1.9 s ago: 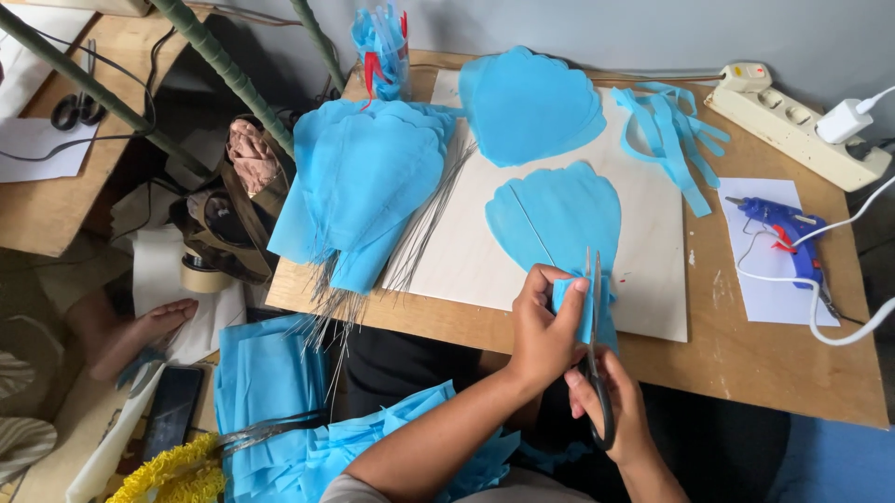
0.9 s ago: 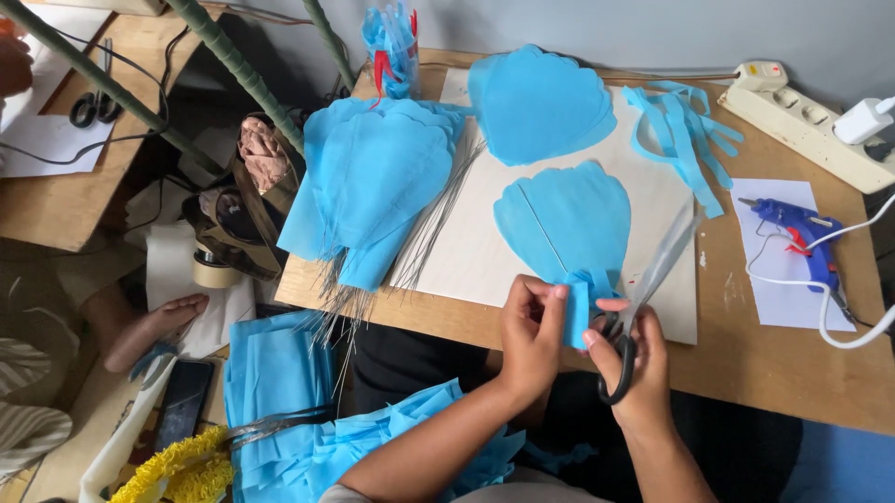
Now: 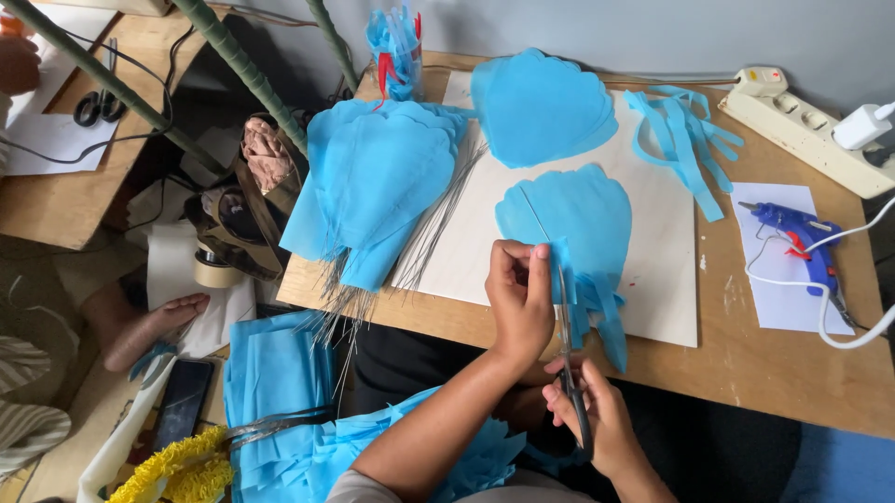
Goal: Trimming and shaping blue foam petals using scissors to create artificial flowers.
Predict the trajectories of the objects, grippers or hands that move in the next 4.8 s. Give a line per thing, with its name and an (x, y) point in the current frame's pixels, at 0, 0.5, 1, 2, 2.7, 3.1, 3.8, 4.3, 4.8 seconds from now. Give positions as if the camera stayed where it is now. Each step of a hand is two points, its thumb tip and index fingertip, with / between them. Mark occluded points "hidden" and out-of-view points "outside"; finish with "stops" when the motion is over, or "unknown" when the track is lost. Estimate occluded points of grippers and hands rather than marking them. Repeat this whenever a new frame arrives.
black-handled scissors: (568, 366) (572, 361) (582, 357) (643, 300) (688, 298) (665, 300) (658, 299) (664, 301) (660, 331)
long blue foam strip: (561, 271) (565, 278) (580, 292) (590, 302) (612, 323) (596, 326) (596, 301) (589, 303) (583, 290)
left hand: (540, 248)/(537, 263) (550, 254)/(546, 270) (565, 266)/(561, 282) (589, 276)/(582, 286) (589, 315)/(611, 304) (591, 321)/(599, 317) (580, 284)/(584, 286) (554, 263)/(560, 249) (552, 235)/(557, 206)
right hand: (545, 388)/(547, 374) (549, 384)/(551, 377) (559, 376)/(561, 371) (595, 322)/(612, 296) (635, 317)/(652, 295) (616, 322)/(634, 296) (610, 320)/(629, 293) (618, 324)/(636, 297) (614, 354)/(625, 323)

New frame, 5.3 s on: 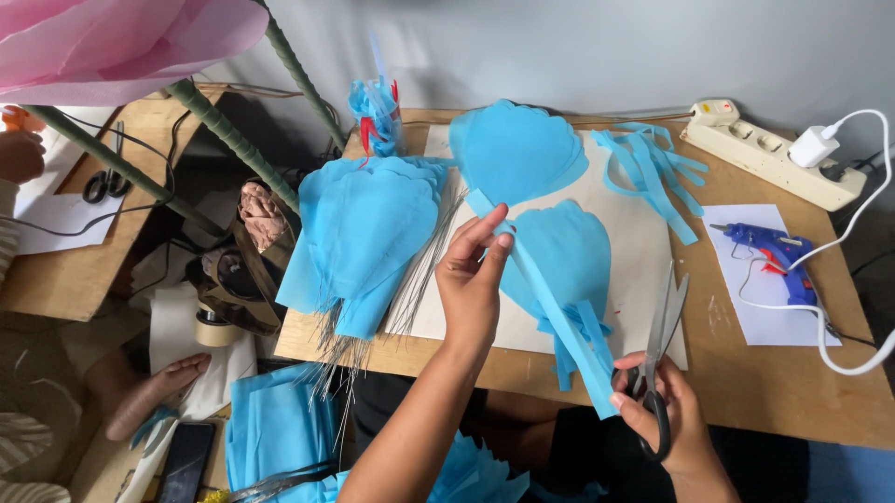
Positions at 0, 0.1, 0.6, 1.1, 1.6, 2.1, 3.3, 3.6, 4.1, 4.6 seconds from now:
black-handled scissors: (653, 366) (656, 366) (643, 350) (599, 353) (575, 370) (549, 406) (565, 361) stops
long blue foam strip: (545, 300) (546, 300) (530, 296) (501, 305) (480, 311) (477, 320) (534, 362) stops
left hand: (506, 238)/(499, 210) (509, 236)/(500, 205) (475, 231)/(466, 201) (439, 230)/(427, 205) (425, 231)/(396, 206) (451, 247)/(455, 243) (549, 309)/(546, 317) (546, 306)/(546, 315) (550, 304)/(545, 317) (553, 306)/(544, 315)
right hand: (614, 398)/(618, 370) (615, 398)/(620, 370) (603, 379)/(611, 354) (566, 384)/(575, 358) (548, 400)/(555, 376) (528, 436)/(529, 407) (542, 386)/(546, 366) (541, 391)/(543, 370) (542, 391)/(548, 374) (544, 393)/(549, 380)

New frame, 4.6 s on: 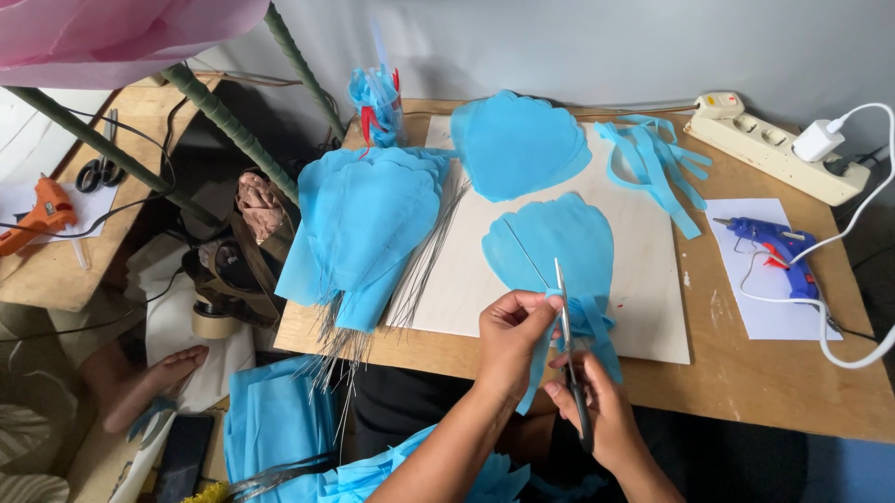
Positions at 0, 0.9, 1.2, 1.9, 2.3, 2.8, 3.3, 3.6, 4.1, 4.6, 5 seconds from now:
black-handled scissors: (571, 358) (599, 365) (608, 370) (631, 373) (642, 372) (675, 358) (752, 373) (729, 381) (629, 376) (711, 376) (754, 420)
long blue foam strip: (538, 358) (528, 353) (523, 356) (495, 358) (492, 356) (492, 346) (499, 330) (522, 334) (587, 385) (588, 353) (708, 321)
left hand: (560, 299)/(550, 308) (567, 310)/(563, 312) (565, 322)/(565, 321) (563, 332)/(561, 329) (563, 329)/(564, 326) (557, 304)/(561, 304) (531, 272)/(534, 257) (544, 279)/(541, 274) (577, 349)/(570, 346) (510, 307)/(510, 307) (742, 237)/(744, 233)
right hand: (548, 386)/(554, 373) (588, 400)/(591, 388) (601, 410)/(607, 396) (633, 414)/(638, 397) (648, 411)/(653, 396) (673, 391)/(678, 383) (785, 389)/(721, 396) (738, 406)/(697, 402) (591, 406)/(596, 376) (658, 393)/(672, 373) (707, 427)/(723, 403)

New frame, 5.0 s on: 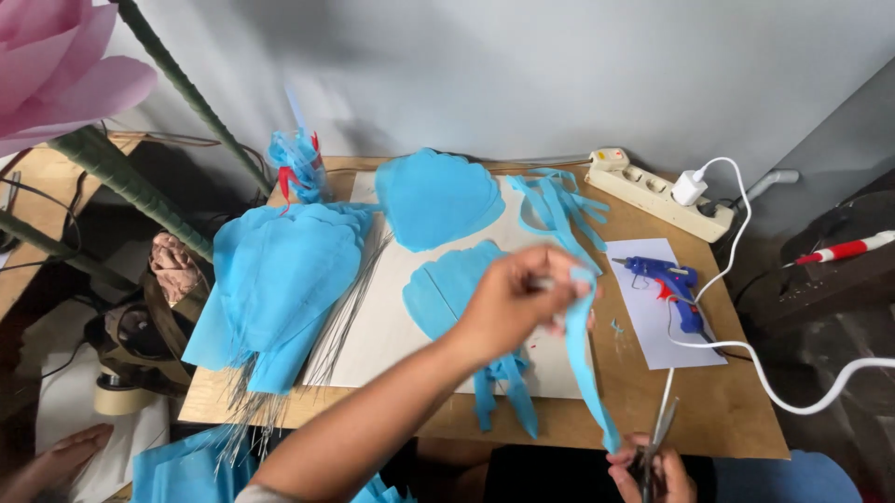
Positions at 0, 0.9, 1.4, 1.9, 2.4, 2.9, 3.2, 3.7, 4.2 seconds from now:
black-handled scissors: (653, 450) (650, 464) (626, 444) (546, 328) (519, 355) (517, 352) (525, 347) (555, 338) (526, 377)
long blue foam strip: (580, 361) (560, 249) stops
long blue foam strip: (512, 374) (510, 358) (496, 293) (486, 342) (447, 367) (440, 371) (440, 354) (478, 363) (466, 392)
left hand: (584, 284)/(586, 280) (513, 341)/(523, 330) (488, 304)/(489, 304) (487, 355)/(480, 352) (416, 325)/(414, 331) (412, 334)/(403, 331) (424, 348)/(419, 317) (440, 379)/(453, 343) (414, 374)/(428, 320)
right hand: (614, 461)/(626, 436) (615, 478)/(626, 451) (587, 456)/(600, 431) (508, 352)/(526, 324) (483, 387)/(494, 365) (480, 388)/(490, 361) (491, 373)/(504, 345) (518, 358)/(535, 335) (485, 408)/(496, 384)

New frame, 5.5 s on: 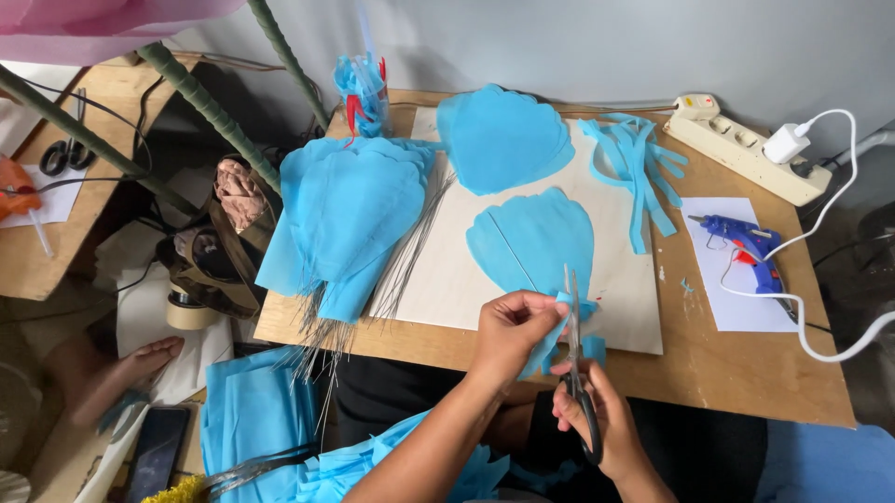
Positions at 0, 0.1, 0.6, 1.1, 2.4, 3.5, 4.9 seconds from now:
black-handled scissors: (576, 370) (577, 370) (590, 374) (615, 380) (741, 386) (673, 311) (678, 312)
long blue foam strip: (550, 340) (551, 339) (542, 345) (526, 345) (628, 197) (591, 175) (591, 175)
bunch of folded blue strips: (580, 316) (580, 316) (580, 316) (580, 316) (580, 316) (561, 329) (508, 305)
left hand: (565, 307)/(562, 308) (566, 307)/(563, 307) (571, 315)/(567, 314) (566, 328)/(573, 324) (671, 124)/(658, 136) (553, 344)/(577, 329) (487, 295)/(504, 283)
right hand: (557, 393)/(554, 373) (559, 394)/(556, 374) (573, 403)/(572, 384) (610, 422)/(610, 396) (730, 423)/(731, 412) (677, 349)/(695, 330) (531, 329)/(533, 318)

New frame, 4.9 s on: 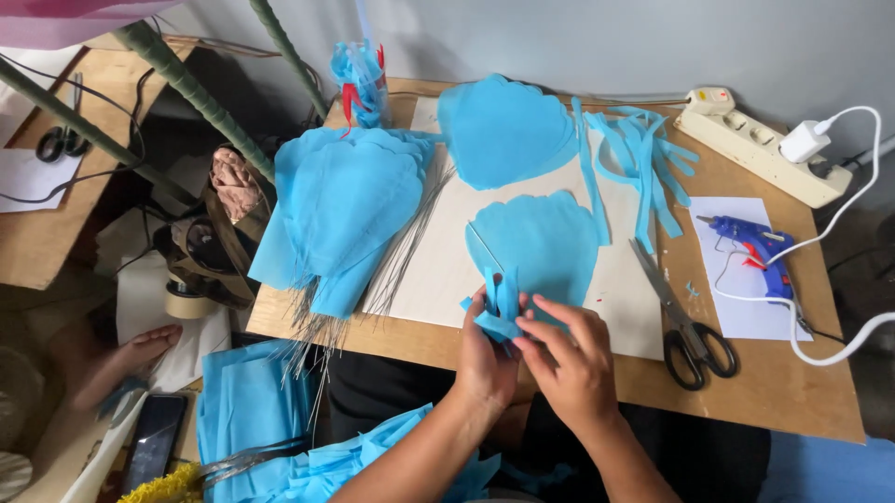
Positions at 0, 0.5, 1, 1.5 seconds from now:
bunch of folded blue strips: (498, 307) (436, 280) (633, 166) (745, 173)
left hand: (479, 295)/(497, 282) (413, 263)/(435, 258) (612, 144)/(624, 153) (681, 179)/(675, 148)
right hand: (522, 332)/(524, 321) (564, 348)/(561, 344) (679, 378)/(676, 373) (637, 376)/(636, 367)

